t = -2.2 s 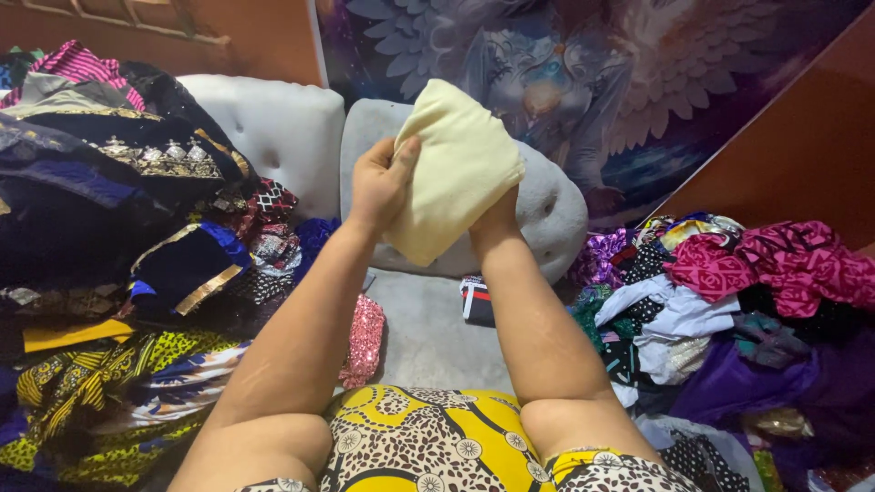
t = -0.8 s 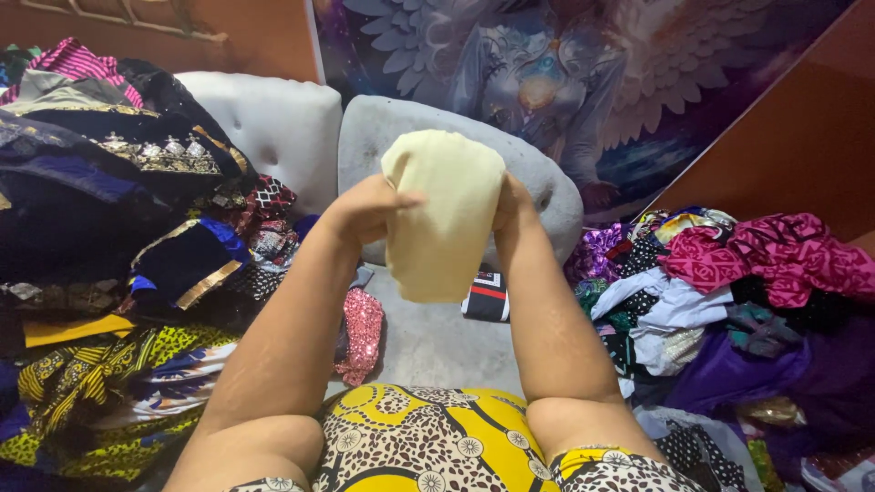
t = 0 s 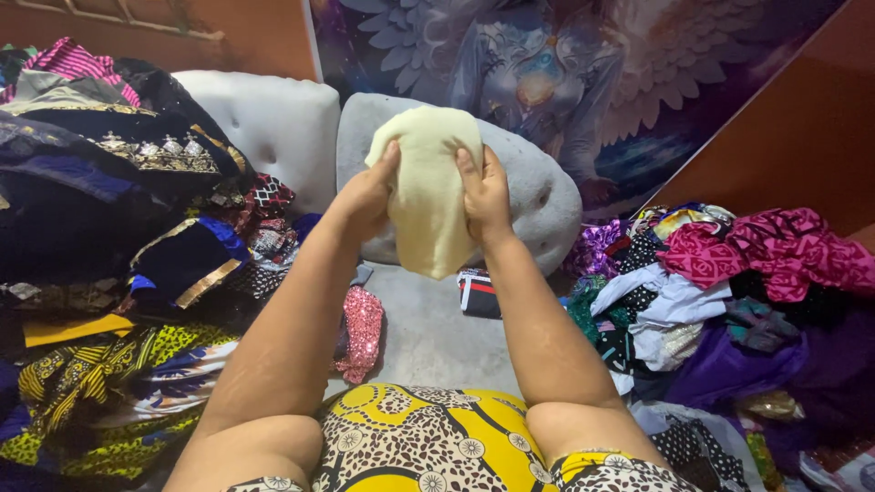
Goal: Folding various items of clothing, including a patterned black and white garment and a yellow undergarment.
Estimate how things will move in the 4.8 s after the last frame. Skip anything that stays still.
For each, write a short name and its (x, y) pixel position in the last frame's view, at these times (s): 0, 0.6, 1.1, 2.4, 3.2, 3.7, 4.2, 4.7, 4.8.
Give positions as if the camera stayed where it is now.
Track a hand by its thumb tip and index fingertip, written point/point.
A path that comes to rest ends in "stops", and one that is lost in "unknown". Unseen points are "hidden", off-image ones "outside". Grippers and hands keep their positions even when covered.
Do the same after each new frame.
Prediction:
pale yellow undergarment: (428, 189) (433, 189) (440, 192) (416, 135) (425, 139) (471, 148) (443, 151) (438, 165) (439, 169)
left hand: (394, 144)/(424, 153) (404, 130)/(429, 144) (407, 134)/(440, 144) (396, 135)/(439, 122) (418, 160)/(429, 137) (400, 141)/(406, 134) (408, 125)/(423, 115) (399, 122)/(428, 124) (387, 118)/(428, 126)
right hand: (461, 151)/(449, 142) (479, 129)/(455, 126) (484, 143)/(469, 121) (461, 164)/(469, 127) (488, 155)/(468, 138) (519, 140)/(495, 115) (460, 174)/(453, 147) (472, 120)/(452, 121) (476, 122)/(457, 121)

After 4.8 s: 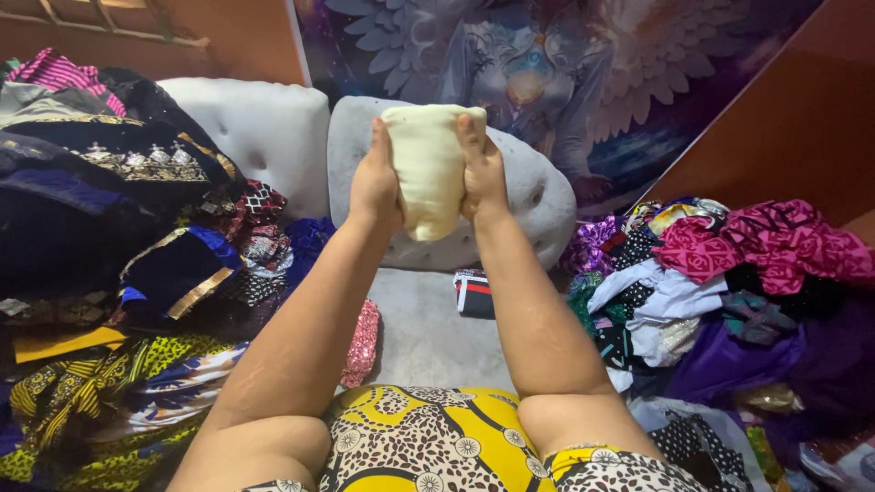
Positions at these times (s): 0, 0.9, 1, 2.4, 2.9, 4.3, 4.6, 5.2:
pale yellow undergarment: (429, 169) (437, 182) (422, 173) (445, 167) (423, 154) (451, 174) (468, 185) (538, 178)
left hand: (375, 119)/(417, 126) (437, 188)/(442, 153) (425, 175)/(427, 139) (425, 139)/(433, 134) (504, 211)/(501, 147) (409, 137)/(439, 143) (425, 145)/(454, 154) (504, 140)/(526, 153)
right hand: (464, 121)/(446, 120) (445, 115)/(455, 72) (433, 126)/(453, 80) (479, 167)/(445, 153) (485, 166)/(461, 142) (510, 149)/(476, 146) (529, 166)/(496, 160) (596, 156)/(560, 154)

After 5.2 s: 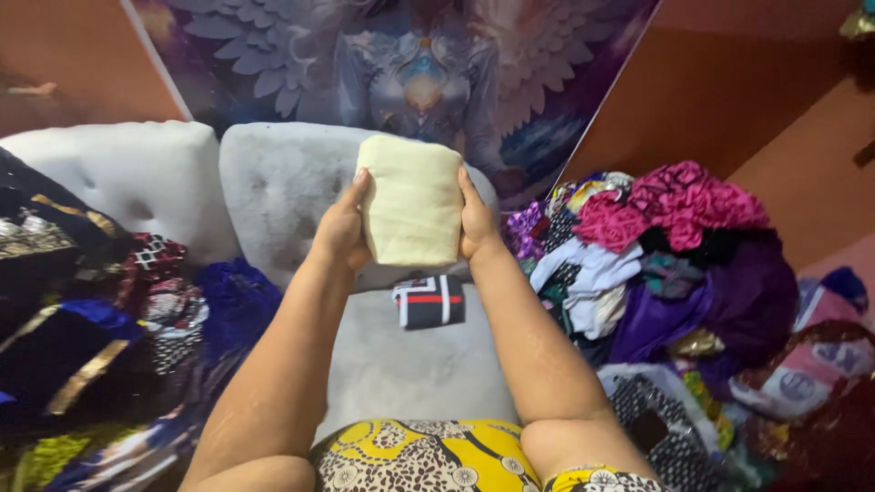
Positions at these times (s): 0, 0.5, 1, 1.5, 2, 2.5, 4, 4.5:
pale yellow undergarment: (410, 200) (457, 198) (456, 218) (440, 242) (427, 276) (427, 293) stops
left hand: (363, 171)/(394, 177) (417, 177)/(442, 177) (419, 197)/(439, 196) (412, 223)/(427, 224) (406, 264)/(418, 264) (410, 287)/(410, 284) (431, 281)/(426, 262) (397, 273)/(387, 256)
right hand: (461, 169)/(429, 170) (492, 169)/(462, 174) (489, 193)/(464, 196) (467, 225)/(449, 227) (449, 262)/(436, 261) (444, 278)/(438, 280) (433, 281)/(430, 262) (405, 274)/(401, 252)

